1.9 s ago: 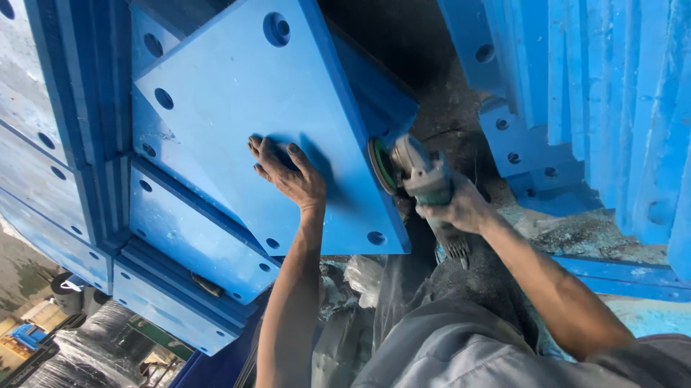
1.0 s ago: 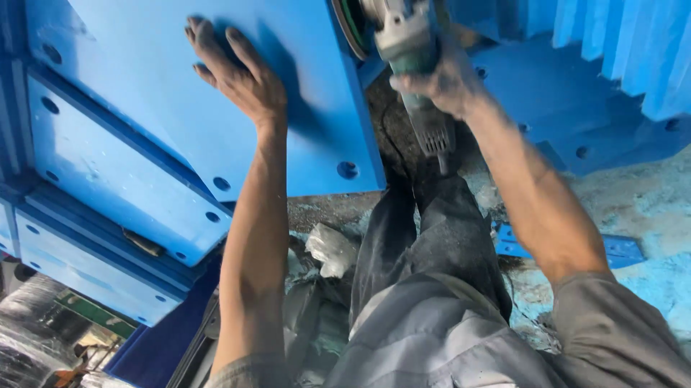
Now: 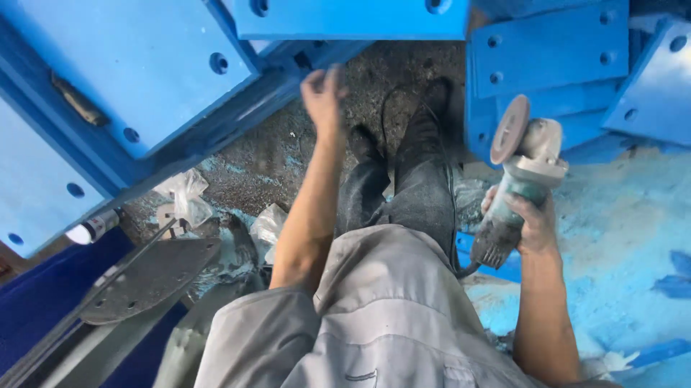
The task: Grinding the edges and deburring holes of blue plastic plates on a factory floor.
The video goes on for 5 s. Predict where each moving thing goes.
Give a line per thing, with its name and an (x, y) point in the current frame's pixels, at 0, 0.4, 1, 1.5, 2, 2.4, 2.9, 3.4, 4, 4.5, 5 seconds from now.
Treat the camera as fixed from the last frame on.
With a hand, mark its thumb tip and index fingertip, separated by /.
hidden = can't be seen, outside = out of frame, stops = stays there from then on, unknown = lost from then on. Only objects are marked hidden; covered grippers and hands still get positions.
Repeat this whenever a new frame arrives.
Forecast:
angle grinder: (520, 181) (536, 188) (549, 127) (538, 127) (515, 134) (472, 137) (472, 122) (462, 65) outside outside outside
blue plastic plate with corner holes: (351, 16) (361, 29) (226, 23) (240, 8) outside outside outside outside outside outside outside
left hand: (331, 65)/(321, 68) (415, 70)/(409, 70) (289, 70)/(243, 53) (329, 23)/outside outside outside outside outside outside outside outside
right hand: (508, 200)/(505, 176) (531, 209)/(534, 177) (540, 152)/(529, 128) (529, 143)/(515, 128) (510, 145)/(497, 127) (471, 157)/(465, 136) (467, 134)/(461, 107) (458, 81)/(454, 55) outside outside outside

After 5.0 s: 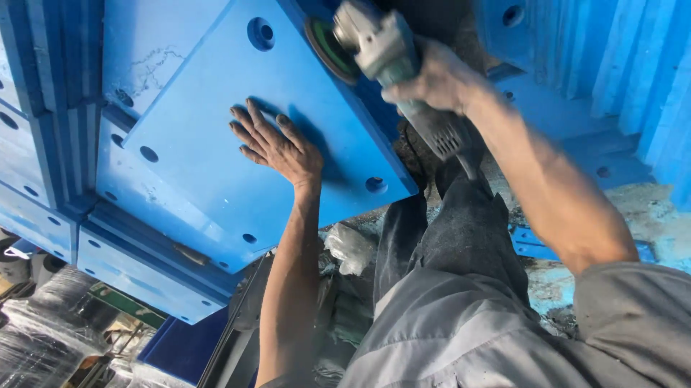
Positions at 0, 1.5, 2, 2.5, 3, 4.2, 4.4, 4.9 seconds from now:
angle grinder: (394, 73) (464, 194) (388, 29) (468, 177) (542, 232) (533, 246) (523, 244) (516, 239)
blue plastic plate with corner holes: (265, 135) (258, 135) (274, 131) (260, 133) (250, 138) (258, 133) (262, 123) (240, 123)
left hand: (280, 115)/(247, 99) (283, 116)/(250, 99) (297, 111)/(267, 95) (284, 110)/(253, 94) (375, 197)/(376, 189) (286, 225)/(293, 230) (276, 224)/(281, 227) (141, 137)/(140, 179)
right hand: (386, 97)/(382, 69) (460, 217)/(457, 174) (373, 53)/(373, 36) (466, 202)/(457, 175) (537, 258)/(522, 224) (523, 269)/(514, 227) (518, 272)/(508, 234) (507, 265)/(503, 232)

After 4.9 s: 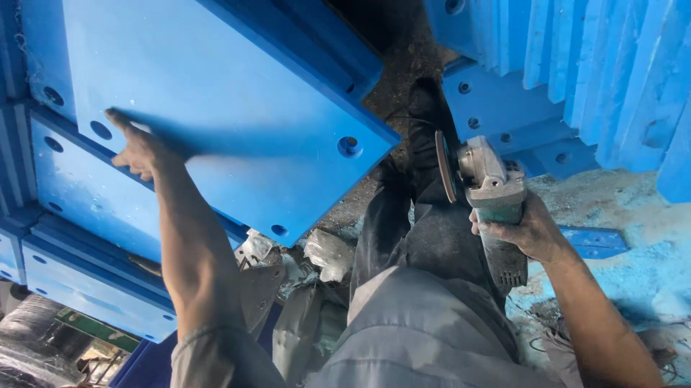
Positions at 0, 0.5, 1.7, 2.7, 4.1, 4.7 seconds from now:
angle grinder: (494, 205) (473, 185) (499, 149) (492, 150) (462, 156) (395, 69)
blue plastic plate with corner holes: (221, 108) (221, 101) (279, 82) (192, 126) (239, 104) (267, 117)
left hand: (117, 115)/(116, 164) (144, 104)/(116, 126) (331, 162)/(340, 153) (267, 139)/(250, 140) (187, 24)/(144, 19) (217, 34)/(187, 20)
right hand: (487, 229)/(482, 200) (467, 208)/(466, 167) (490, 155)/(484, 137) (481, 173)/(478, 153) (462, 177)/(455, 150) (391, 88)/(386, 69)

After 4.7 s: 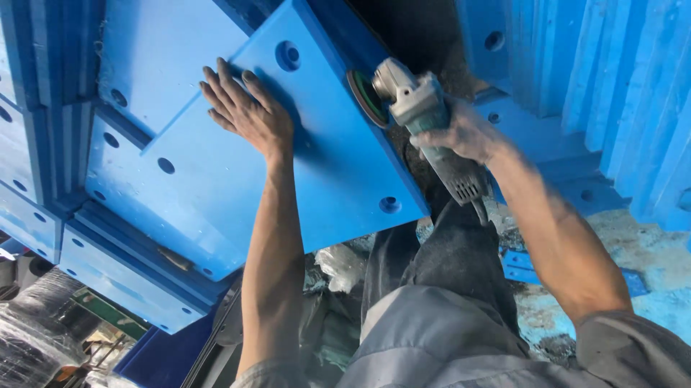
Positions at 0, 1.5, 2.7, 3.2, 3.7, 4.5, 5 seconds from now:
angle grinder: (423, 124) outside (143, 331) hidden hidden hidden hidden
blue plastic plate with corner holes: (283, 145) outside outside (281, 46) (275, 86) (312, 109) (316, 111)
left hand: (248, 77)/(218, 61) (428, 387)/(389, 348) (190, 314)/(176, 321) unknown
right hand: (419, 144)/(412, 120) (411, 334)/(401, 289) (382, 257)/(389, 241) (372, 107)/(405, 103) (321, 98)/(354, 75) (409, 95)/(424, 101) (433, 77)/(441, 93)

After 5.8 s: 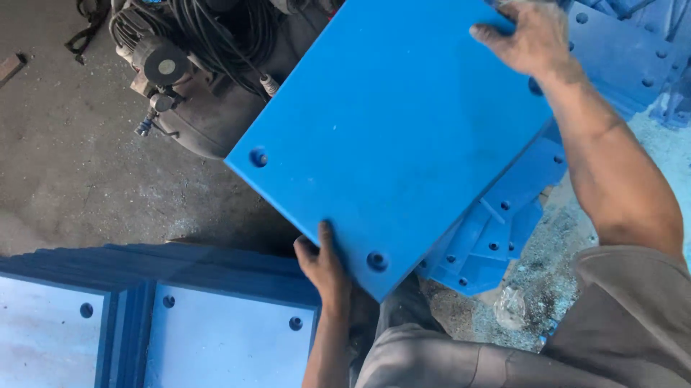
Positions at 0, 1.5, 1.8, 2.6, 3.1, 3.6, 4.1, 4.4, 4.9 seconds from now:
blue plastic plate with corner holes: outside outside outside outside (245, 370) outside (279, 322) stops
hand deburring tool: outside outside outside outside outside outside (240, 344) (246, 327) (261, 319)
left hand: (321, 229)/(318, 231) outside outside outside (314, 385)/(298, 375) (299, 377)/(283, 366) (230, 356)/(216, 367) (236, 350)/(222, 360) (235, 350)/(223, 360)
right hand: (479, 40)/(491, 26) (345, 292)/(332, 287) outside outside/(292, 377) (269, 271)/(266, 259) (280, 369)/(282, 349) (259, 318)/(258, 306) (263, 300)/(261, 294) (287, 297)/(276, 289)

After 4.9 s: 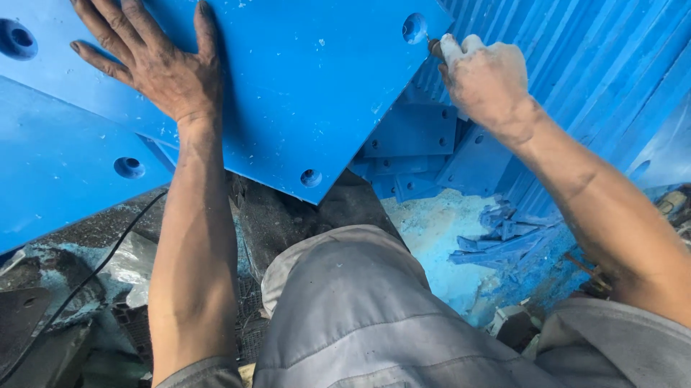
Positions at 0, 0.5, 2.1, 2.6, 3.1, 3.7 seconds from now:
blue plastic plate with corner holes: (265, 65) (267, 66) (145, 13) (127, 6) (110, 8) (214, 30)
hand deburring tool: (436, 47) (425, 44) hidden outside outside outside
left hand: (209, 7)/outside (240, 24)/outside (219, 35)/(147, 23) (216, 21)/(136, 10) (210, 21)/(125, 12) (232, 10)/outside
right hand: (440, 68)/(444, 43) (438, 48)/(434, 45) unknown

